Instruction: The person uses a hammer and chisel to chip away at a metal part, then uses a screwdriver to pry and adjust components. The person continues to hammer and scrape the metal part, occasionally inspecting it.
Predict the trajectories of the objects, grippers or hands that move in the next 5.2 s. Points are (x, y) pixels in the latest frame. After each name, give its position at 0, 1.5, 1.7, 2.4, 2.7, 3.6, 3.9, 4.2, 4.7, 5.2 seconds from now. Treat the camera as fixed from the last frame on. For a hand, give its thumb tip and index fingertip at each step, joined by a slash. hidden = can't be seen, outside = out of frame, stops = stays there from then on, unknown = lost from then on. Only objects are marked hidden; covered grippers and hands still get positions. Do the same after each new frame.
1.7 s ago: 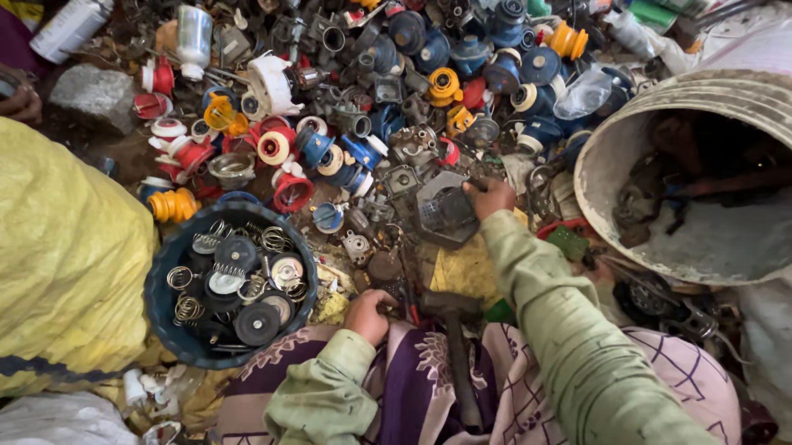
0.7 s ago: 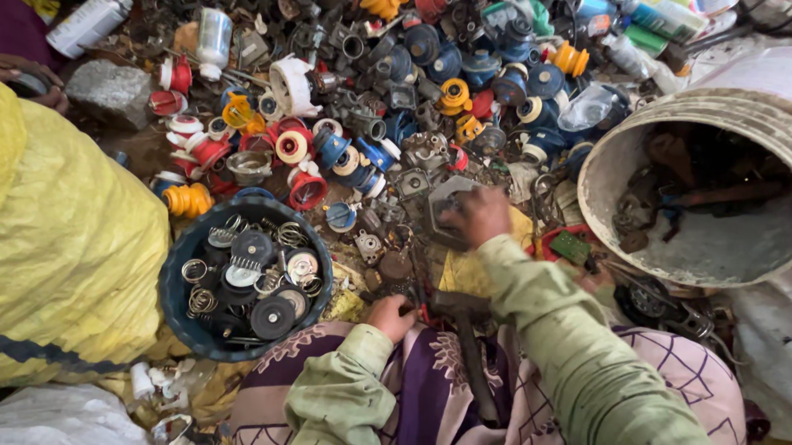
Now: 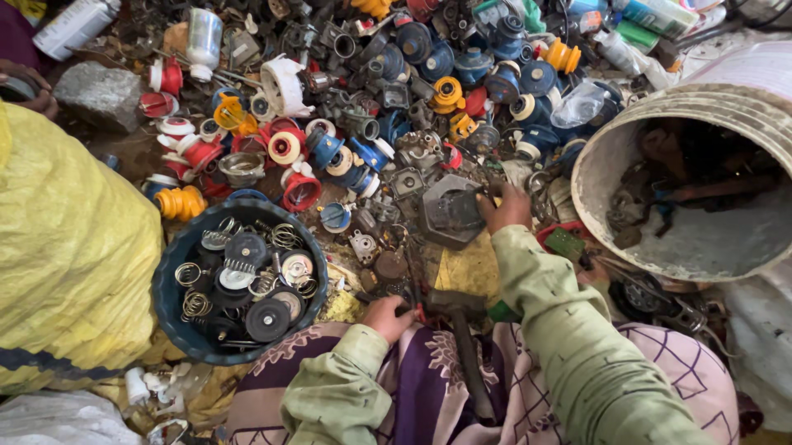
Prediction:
dark flat metal part: (460, 209) (468, 204) (460, 204) (477, 209) (465, 197) (458, 204) (453, 211) (459, 209) (459, 211) (454, 224)
right hand: (474, 194)/(493, 185) (428, 228)/(439, 202) (434, 227)/(446, 194) (432, 220)/(428, 198) (447, 233)/(425, 219) (441, 233)/(447, 224) (448, 211)/(464, 190) (472, 178)/(475, 172) (463, 207)/(473, 190) (468, 244)/(466, 221)

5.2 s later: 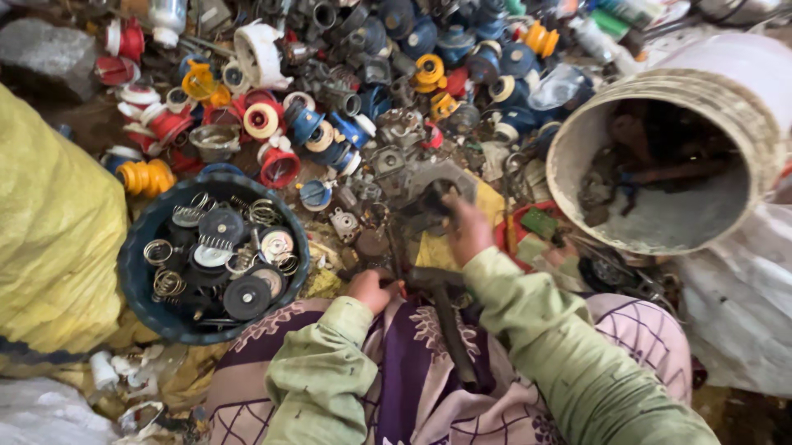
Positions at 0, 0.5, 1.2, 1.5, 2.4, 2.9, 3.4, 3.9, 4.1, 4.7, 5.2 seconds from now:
hexagonal metal block: (439, 193) (423, 204) (415, 219) (411, 219) (416, 198) (413, 200) (413, 197) (412, 199) (409, 197) (415, 193) (420, 200)
dark flat metal part: (434, 201) (406, 259) (401, 257) (392, 252) (419, 229) (419, 227) (420, 225) (418, 228) stops
left hand: (400, 282)/(393, 280) (367, 247)/(360, 240) (408, 257)/(396, 266) (410, 250)/(405, 254) (423, 243)/(422, 252) (417, 245)/(415, 252) (422, 248)/(419, 260) (420, 236)/(391, 223) (423, 238)/(398, 226) (433, 243)/(406, 226) (431, 247)/(409, 230)
right hand: (447, 223)/(446, 200) (418, 234)/(438, 198) (436, 224)/(451, 200) (385, 226)/(396, 193) (420, 174)/(423, 169) (420, 170)/(423, 170) (419, 162)/(425, 168) (417, 178)/(422, 173) (418, 173)/(423, 169) (386, 206)/(410, 173) (389, 210)/(410, 174)

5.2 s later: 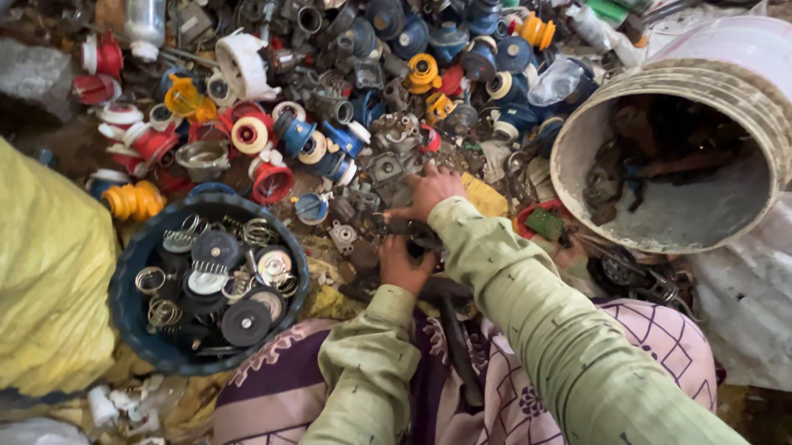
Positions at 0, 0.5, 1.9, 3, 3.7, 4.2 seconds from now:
hexagonal metal block: (421, 208) (421, 201) (457, 208) stops
dark flat metal part: (417, 245) (418, 242) (396, 252) (426, 279) (439, 293) (178, 296)
left hand: (434, 255)/(411, 238) (431, 255)/(408, 237) (402, 287)/(400, 263) (382, 280)/(397, 274) (430, 310)/(422, 285) (297, 277)/(276, 265)
right hand: (389, 220)/(409, 181) (390, 209)/(411, 174) (488, 267)/(499, 240) (470, 273)/(459, 259) (465, 296)/(454, 275) (463, 282)/(456, 270)

